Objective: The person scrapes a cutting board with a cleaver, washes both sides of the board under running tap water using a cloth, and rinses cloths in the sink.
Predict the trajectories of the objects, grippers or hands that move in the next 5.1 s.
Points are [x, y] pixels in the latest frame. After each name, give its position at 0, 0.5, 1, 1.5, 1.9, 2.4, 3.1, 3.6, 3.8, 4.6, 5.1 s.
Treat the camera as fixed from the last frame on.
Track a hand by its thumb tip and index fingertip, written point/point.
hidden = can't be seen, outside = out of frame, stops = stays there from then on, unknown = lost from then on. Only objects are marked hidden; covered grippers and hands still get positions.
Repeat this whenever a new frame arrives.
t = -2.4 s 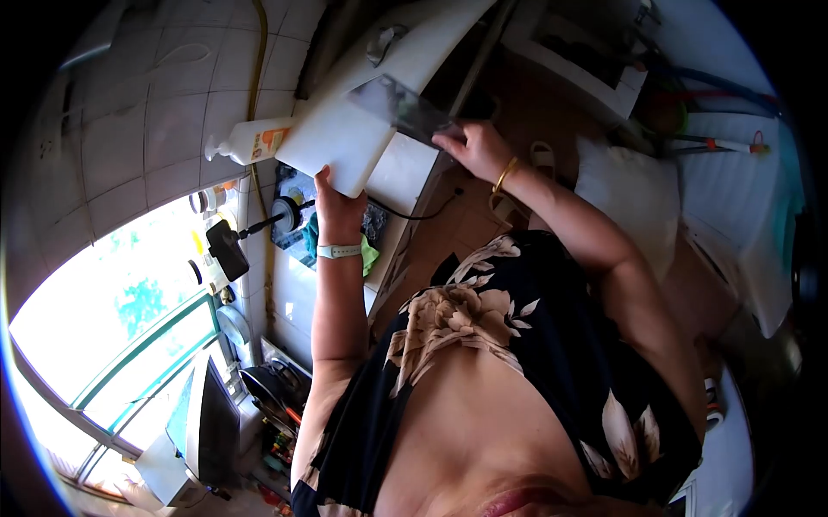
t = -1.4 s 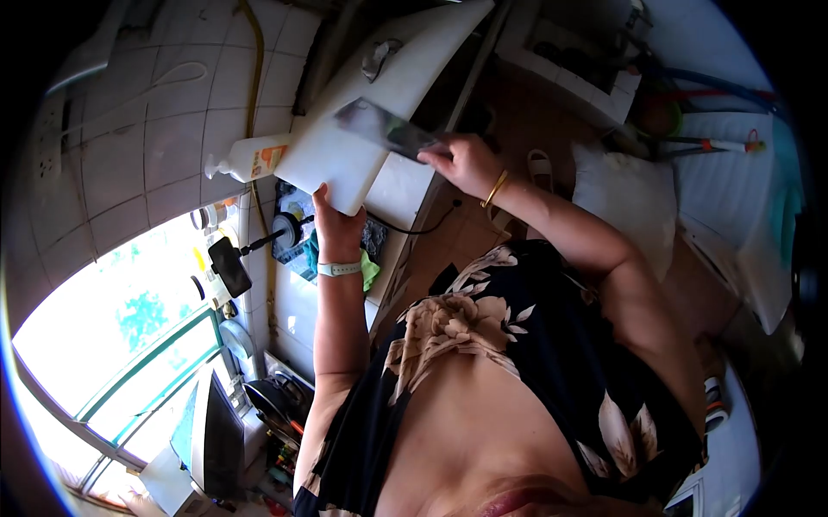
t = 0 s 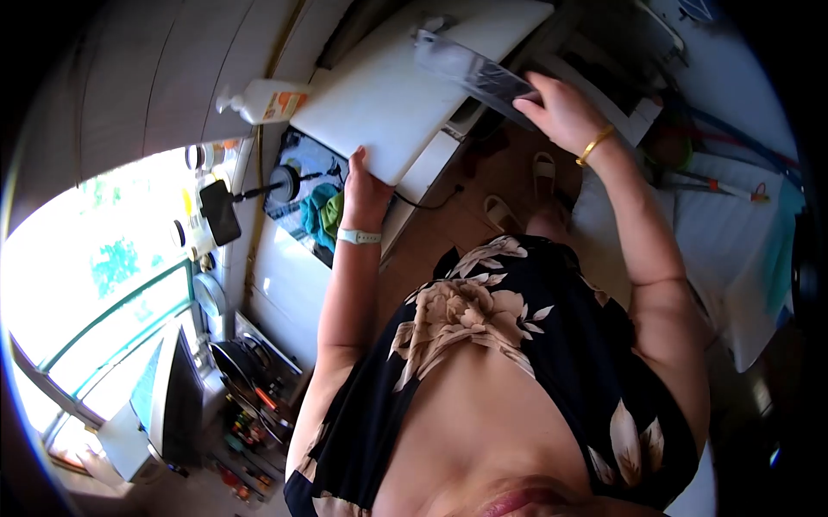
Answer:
white cutting board: [401, 93] [396, 94] [408, 92] [424, 89] [426, 93] [411, 111] [415, 110] [418, 104] stops
steel cleaver: [472, 72] [536, 33] [550, 25] [572, 15] [531, 41] [590, 13] [588, 10] [592, 15] [579, 24] [582, 36] [580, 41]
left hand: [364, 147]/[377, 137] [372, 145]/[386, 141] [379, 147]/[397, 151] [392, 208]/[372, 183] [367, 214]/[353, 211] [327, 209]/[339, 227] [329, 214]/[342, 228] [336, 208]/[348, 224] [337, 209]/[350, 224] [341, 214]/[353, 232] [345, 214]/[356, 232]
right hand: [518, 102]/[529, 89] [572, 53]/[577, 39] [580, 37]/[582, 29] [594, 55]/[601, 63] [568, 77]/[574, 77] [604, 43]/[605, 45] [595, 46]/[599, 54] [593, 46]/[596, 53] [595, 56]/[597, 62] [590, 71]/[594, 74] [594, 77]/[601, 86]

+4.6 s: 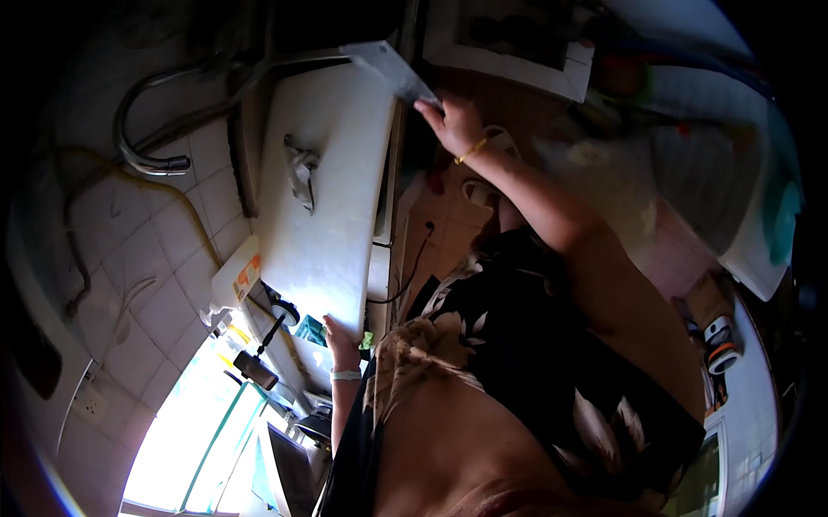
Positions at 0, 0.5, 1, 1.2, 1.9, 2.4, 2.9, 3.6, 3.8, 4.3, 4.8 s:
white cutting board: [323, 200] [324, 195] [324, 199] [325, 201] [325, 200] [322, 210] [340, 204] [336, 223] [330, 227] [329, 244] [336, 233]
steel cleaver: [393, 72] [393, 83] [400, 43] [422, 30] [401, 62] [371, 81] [398, 21] hidden hidden hidden hidden
small grey rag: [301, 172] [301, 172] [301, 172] [301, 172] [301, 172] [301, 172] [301, 172] [301, 172] [301, 172] [301, 172] [316, 205]
left hand: [325, 315]/[342, 314] [328, 313]/[344, 313] [327, 314]/[344, 313] [327, 315]/[343, 313] [325, 317]/[341, 314] [318, 329]/[330, 324] [335, 319]/[353, 316] [329, 328]/[347, 320] [324, 333]/[331, 326] [332, 335]/[333, 324] [352, 334]/[337, 326]
right hand: [419, 105]/[428, 98] [425, 109]/[438, 107] [426, 73]/[435, 69] [435, 69]/[445, 72] [426, 97]/[437, 95] [399, 117]/[406, 112] [417, 44]/[432, 42] [345, 39]/[340, 33] [268, 119]/[257, 112] [248, 171]/[252, 179] [309, 203]/[307, 189]

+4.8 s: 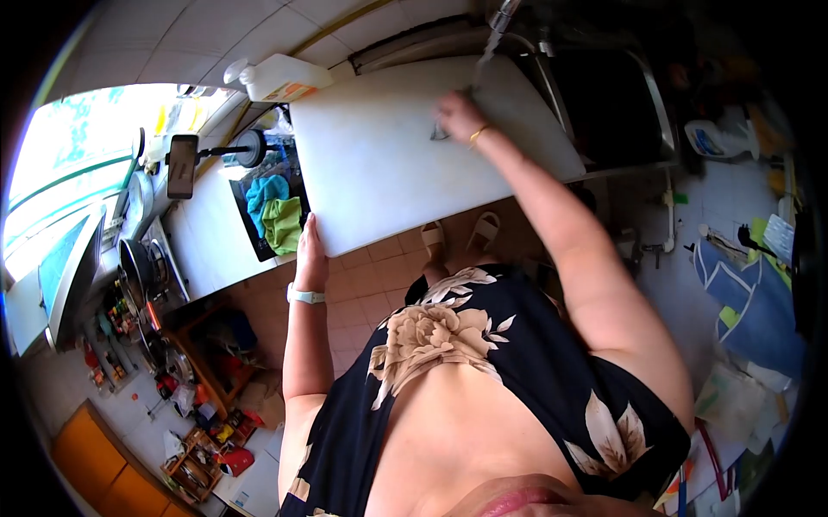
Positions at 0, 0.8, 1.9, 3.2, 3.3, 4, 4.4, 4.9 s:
white cutting board: [420, 153] [437, 146] [430, 143] [434, 147] [433, 146] [424, 154] stops
small grey rag: [448, 120] [589, 166] [472, 77] [583, 150] [572, 141] [486, 77] [405, 159] [466, 204]
left hand: [323, 238]/[315, 215] [322, 218]/[337, 224] [328, 222]/[340, 226] [346, 224]/[344, 225] [344, 223]/[342, 225] [346, 227]/[345, 229] [342, 224]/[342, 226] [333, 221]/[344, 222]
right hand: [434, 107]/[441, 95] [593, 189]/[586, 177] [472, 69]/[471, 65] [580, 160]/[578, 160] [554, 146]/[552, 148] [488, 69]/[486, 64] [409, 171]/[408, 174] [479, 221]/[479, 222]

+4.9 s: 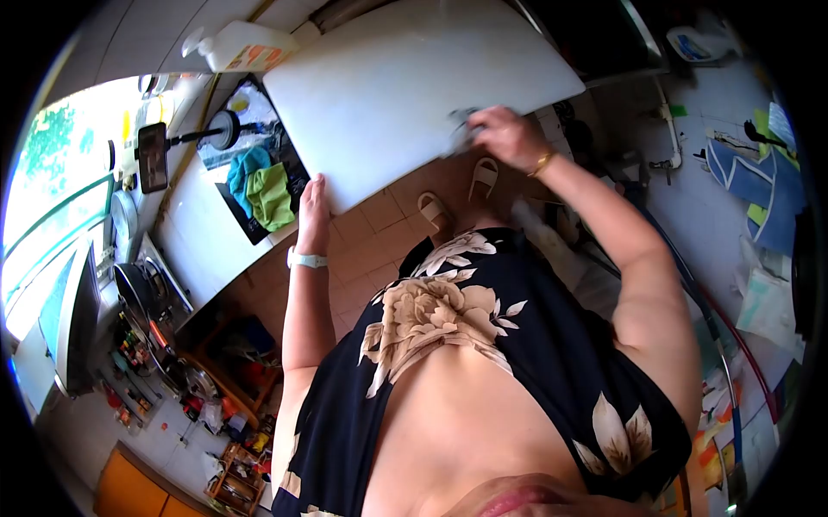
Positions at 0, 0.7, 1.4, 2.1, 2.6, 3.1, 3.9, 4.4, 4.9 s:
white cutting board: [411, 93] [389, 86] [382, 105] [368, 94] [355, 110] [357, 110] [358, 119] [351, 107] [369, 96]
small grey rag: [463, 128] [333, 186] [432, 94] [321, 135] [314, 177] [300, 142] [285, 100] [357, 43] outside
left hand: [320, 175]/[332, 178] [322, 164]/[336, 169] [338, 186]/[351, 181] [363, 191]/[355, 184] [357, 184]/[351, 185] [362, 183]/[356, 188] [365, 192]/[362, 196] [368, 190]/[360, 191] [341, 178]/[351, 177]
right hand: [481, 143]/[481, 144] [352, 201]/[355, 200] [426, 98]/[432, 94] [339, 138]/[330, 137] [322, 172]/[321, 172] [321, 168]/[319, 171] [284, 91]/[287, 91] [339, 203]/[338, 203] outside

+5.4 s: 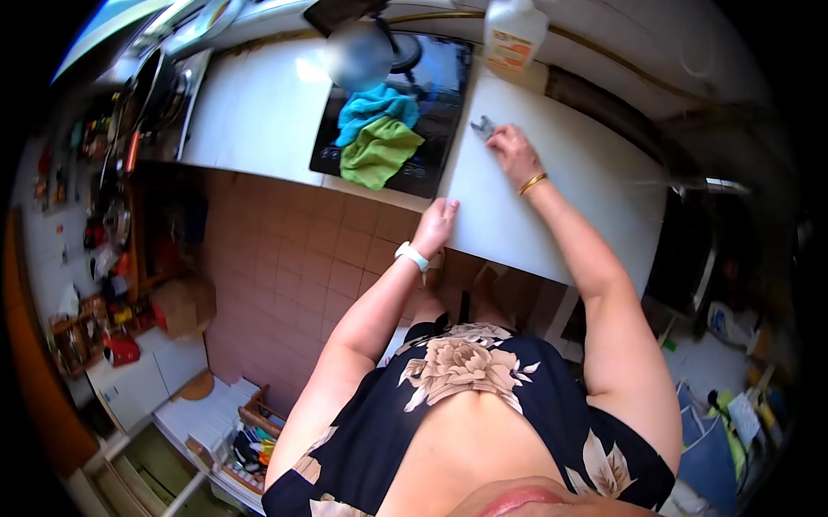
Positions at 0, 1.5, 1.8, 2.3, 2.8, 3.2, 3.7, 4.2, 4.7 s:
white cutting board: [556, 187] [558, 209] [553, 218] [545, 218] [552, 222] [573, 228] [574, 214] [553, 209] [559, 207]
small grey rag: [484, 128] [617, 176] [611, 183] [605, 176] [690, 239] hidden hidden hidden hidden
left hand: [458, 201]/[454, 212] [468, 222]/[455, 238] [467, 243]/[460, 254] [469, 253]/[459, 263] [469, 257]/[460, 266] [469, 258]/[461, 267] [453, 239]/[452, 249] [462, 229]/[461, 243] [462, 231]/[465, 241]
right hand: [505, 148]/[499, 145] [634, 193]/[642, 182] [618, 213]/[620, 200] [612, 191]/[617, 183] [691, 236]/[695, 235] [643, 198]/[646, 198] [648, 193]/[647, 193] [644, 164]/[638, 159] [554, 252]/[560, 224]

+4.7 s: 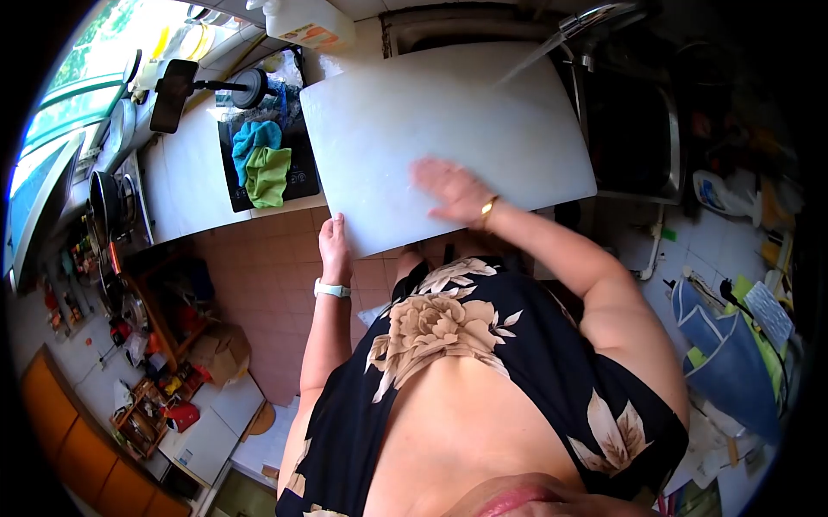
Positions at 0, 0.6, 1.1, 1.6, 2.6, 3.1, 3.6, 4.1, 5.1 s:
white cutting board: [442, 142] [435, 144] [445, 135] [451, 138] [471, 178] [476, 173] [474, 181] stops
blue and green cloths: [261, 163] [261, 163] [261, 163] [261, 163] [261, 163] [261, 163] [295, 102] [501, 75] [502, 56]
left hand: [339, 213]/[350, 219] [343, 213]/[347, 215] [338, 211]/[349, 216] [342, 198]/[351, 211] [359, 203]/[353, 210] [268, 175]/[229, 162] [300, 122]/[278, 101] [522, 60]/[529, 49] [481, 37]/[516, 56]
right hand: [436, 191]/[427, 163] [518, 99]/[522, 84] [558, 64]/[561, 56] [571, 103]/[579, 114] [589, 196]/[602, 206] [586, 178]/[602, 170] [559, 111]/[573, 95] [564, 68]/[565, 59] [508, 62]/[506, 56]

